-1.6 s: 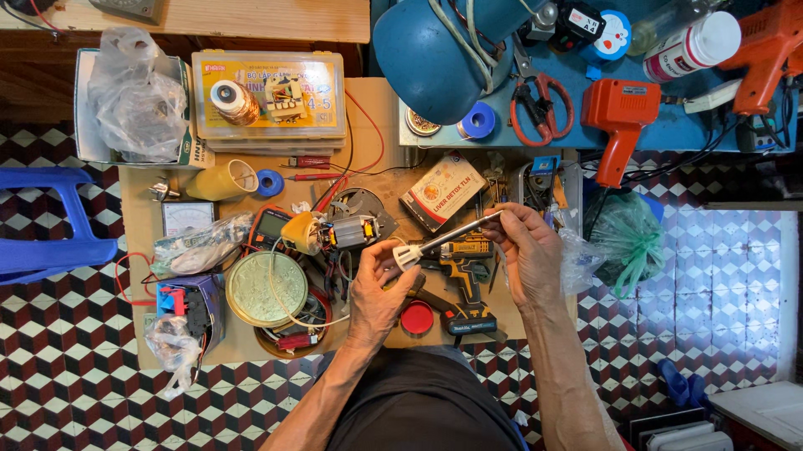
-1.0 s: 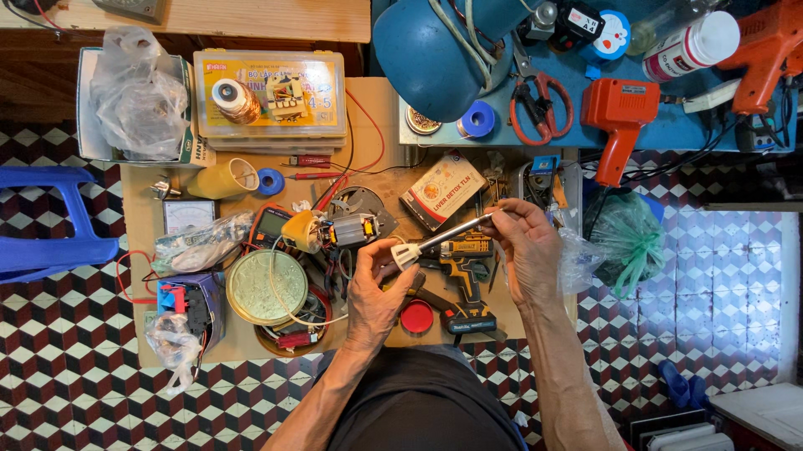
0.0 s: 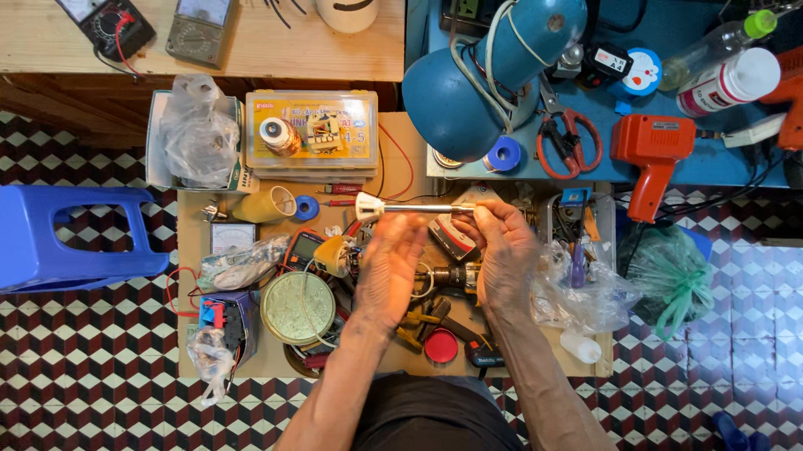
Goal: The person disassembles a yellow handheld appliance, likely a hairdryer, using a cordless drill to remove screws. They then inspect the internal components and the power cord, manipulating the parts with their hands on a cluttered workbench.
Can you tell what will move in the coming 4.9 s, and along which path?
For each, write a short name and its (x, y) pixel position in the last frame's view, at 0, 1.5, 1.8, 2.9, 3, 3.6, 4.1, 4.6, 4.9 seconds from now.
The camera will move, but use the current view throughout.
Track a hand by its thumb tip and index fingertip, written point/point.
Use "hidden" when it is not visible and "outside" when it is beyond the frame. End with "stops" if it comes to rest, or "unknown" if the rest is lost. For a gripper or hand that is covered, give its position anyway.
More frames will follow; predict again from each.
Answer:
metal shaft with white plastic coupler: (412, 208) (398, 179) (399, 181) (402, 188) (403, 187) (411, 192) (423, 199) (435, 200) (443, 200)
left hand: (400, 223)/(399, 208) (429, 187)/(435, 178) (428, 187)/(437, 180) (434, 191)/(442, 188) (434, 191)/(441, 188) (450, 197)/(449, 196) (443, 203)/(448, 201) (452, 207)/(468, 201) (463, 214)/(478, 207)
right hand: (482, 209)/(480, 202) (463, 185)/(461, 179) (459, 189)/(462, 178) (459, 188)/(460, 180) (461, 186)/(459, 183) (469, 205)/(462, 202) (482, 220)/(475, 218) (494, 225)/(491, 217) (490, 223)/(486, 215)

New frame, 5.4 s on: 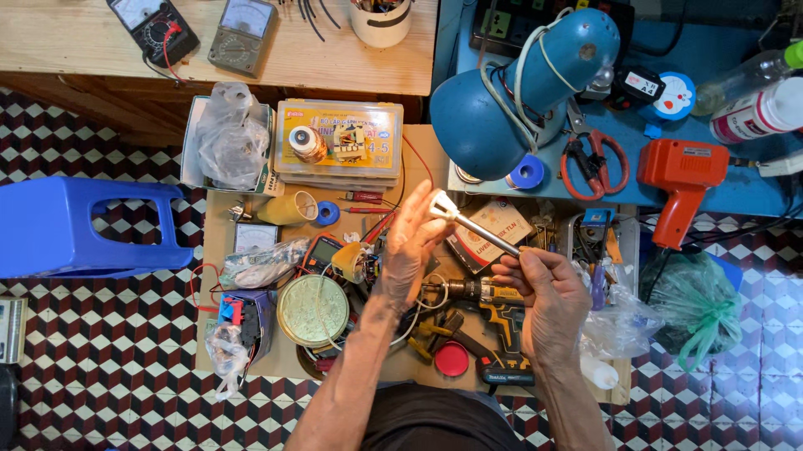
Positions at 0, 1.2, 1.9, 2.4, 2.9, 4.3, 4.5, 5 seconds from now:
metal shaft with white plastic coupler: (477, 229) (486, 238) (423, 235) (406, 221) (404, 218) (449, 236) (467, 247) (490, 259)
left hand: (440, 221)/(428, 184) (454, 246)/(452, 224) (445, 257)/(437, 236) (432, 247)/(433, 234) (413, 229)/(433, 220) (448, 275)/(441, 256) (450, 278)/(439, 256) (454, 287)/(444, 260)
right hand: (531, 257)/(525, 252) (519, 253)/(526, 240) (458, 270)/(468, 239) (439, 267)/(456, 230) (444, 259)/(459, 227) (459, 270)/(451, 256) (458, 271)/(449, 258) (469, 276)/(460, 262)

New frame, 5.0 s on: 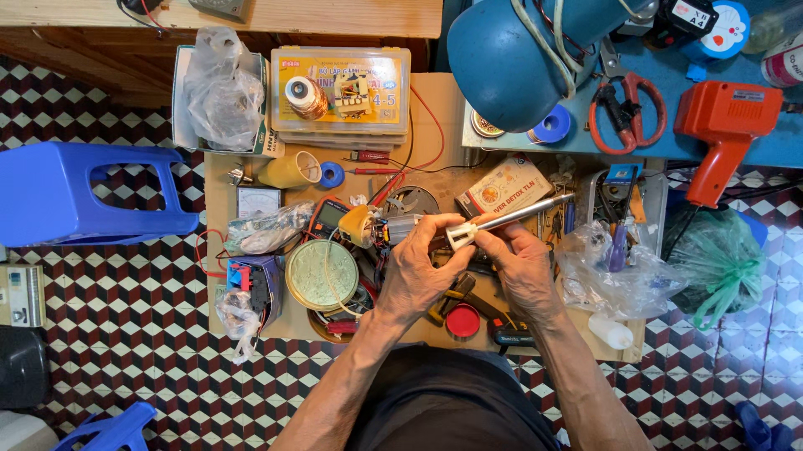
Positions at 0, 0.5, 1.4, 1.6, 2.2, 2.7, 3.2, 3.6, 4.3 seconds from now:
left hand: (470, 248)/(458, 220) (473, 246)/(461, 220) (474, 246)/(463, 224) (470, 249)/(459, 227) (474, 251)/(463, 228) (477, 252)/(466, 229) (481, 250)/(471, 228) (487, 248)/(479, 224) (464, 252)/(457, 234)
right hand: (484, 237)/(475, 222) (491, 234)/(483, 220) (493, 232)/(481, 221) (490, 239)/(483, 223) (490, 242)/(486, 224) (492, 238)/(485, 224) (497, 237)/(486, 224) (503, 237)/(493, 222) (568, 204)/(557, 196)

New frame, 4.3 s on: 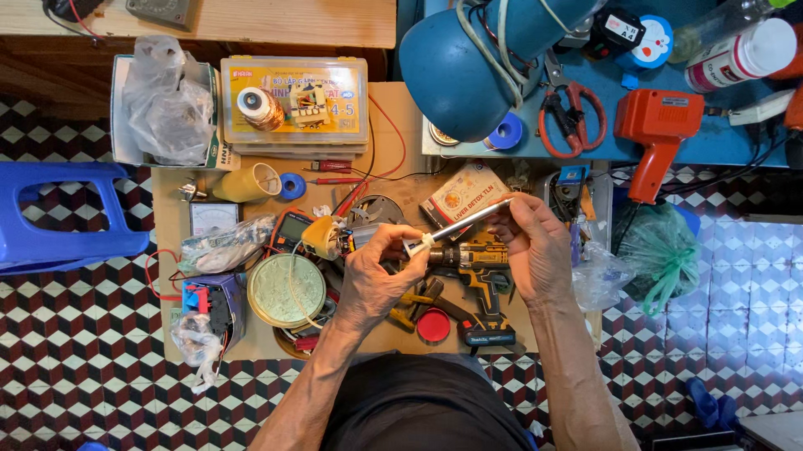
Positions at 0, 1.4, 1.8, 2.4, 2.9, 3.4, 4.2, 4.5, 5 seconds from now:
metal shaft with white plastic coupler: (457, 225) (453, 223) (447, 229) (443, 237) (450, 244) (450, 244) (441, 240) stops
left hand: (426, 256)/(418, 238) (417, 253)/(410, 236) (404, 254)/(400, 233) (404, 260)/(397, 241) (409, 268)/(404, 249) (410, 268)/(407, 250) (401, 266)/(395, 251) stops
right hand: (520, 205)/(510, 198) (516, 198)/(507, 194) (511, 203)/(502, 220) (497, 218)/(484, 203) (499, 215)/(484, 215) (495, 215)/(485, 207) (510, 214)/(497, 208) (495, 219)/(488, 221) (497, 217)/(491, 219)

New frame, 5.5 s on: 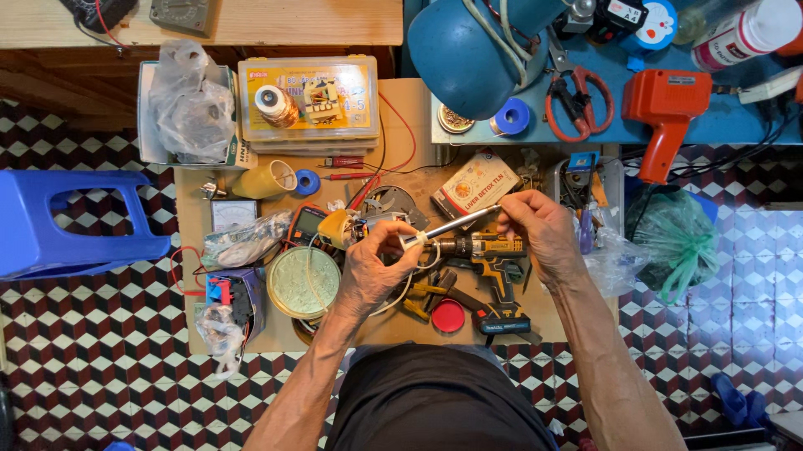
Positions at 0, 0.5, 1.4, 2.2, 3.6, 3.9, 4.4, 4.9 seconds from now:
metal shaft with white plastic coupler: (452, 225) (454, 211) (461, 211) (468, 210) (496, 221) (492, 230) (432, 215) (398, 197)
left hand: (420, 249)/(412, 234) (419, 238)/(417, 225) (421, 236)/(426, 233) (427, 235)/(442, 240) (455, 247)/(446, 223) (451, 248)/(444, 217) (443, 239)/(437, 224) (416, 221)/(421, 208)
right hand: (510, 200)/(505, 203) (510, 184)/(498, 181) (510, 179)/(502, 175) (470, 226)/(455, 218) (468, 239)/(474, 222) (460, 242)/(470, 224) (472, 238)/(472, 212) (461, 248)/(459, 227)

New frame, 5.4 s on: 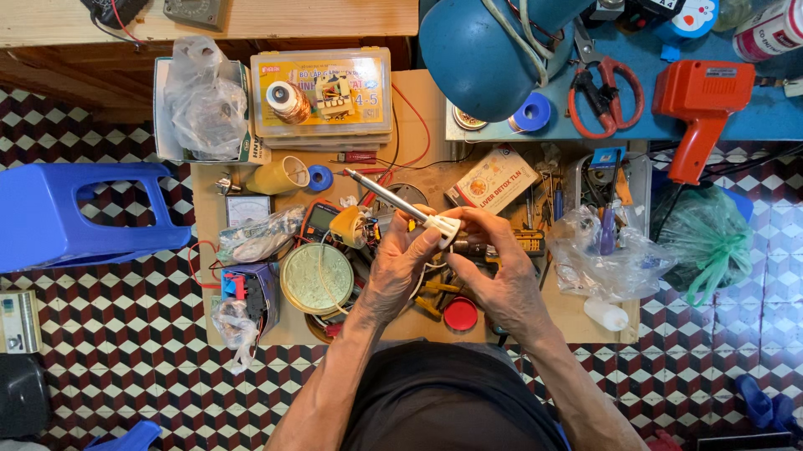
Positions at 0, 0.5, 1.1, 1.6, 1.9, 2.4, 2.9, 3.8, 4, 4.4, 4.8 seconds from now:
metal shaft with white plastic coupler: (405, 207) (405, 223) (408, 238) (409, 243) (412, 242) (421, 233) (443, 229) (427, 219) (425, 218) (433, 223) (436, 229)
left hand: (432, 232)/(435, 211) (436, 237)/(437, 215) (441, 246)/(436, 230) (437, 248)/(435, 234) (438, 242)/(437, 231) (446, 250)/(445, 228) (462, 255)/(453, 225) (393, 201)/(393, 182) (392, 200)/(390, 180) (400, 203)/(401, 185) (389, 203)/(405, 192)
right hand: (455, 258)/(466, 215) (450, 254)/(457, 212) (460, 261)/(461, 219) (457, 265)/(461, 224) (461, 264)/(465, 225) (465, 260)/(472, 220) (464, 256)/(472, 223) (459, 254)/(471, 229) (458, 249)/(467, 225) (460, 249)/(460, 230) (460, 255)/(461, 235)

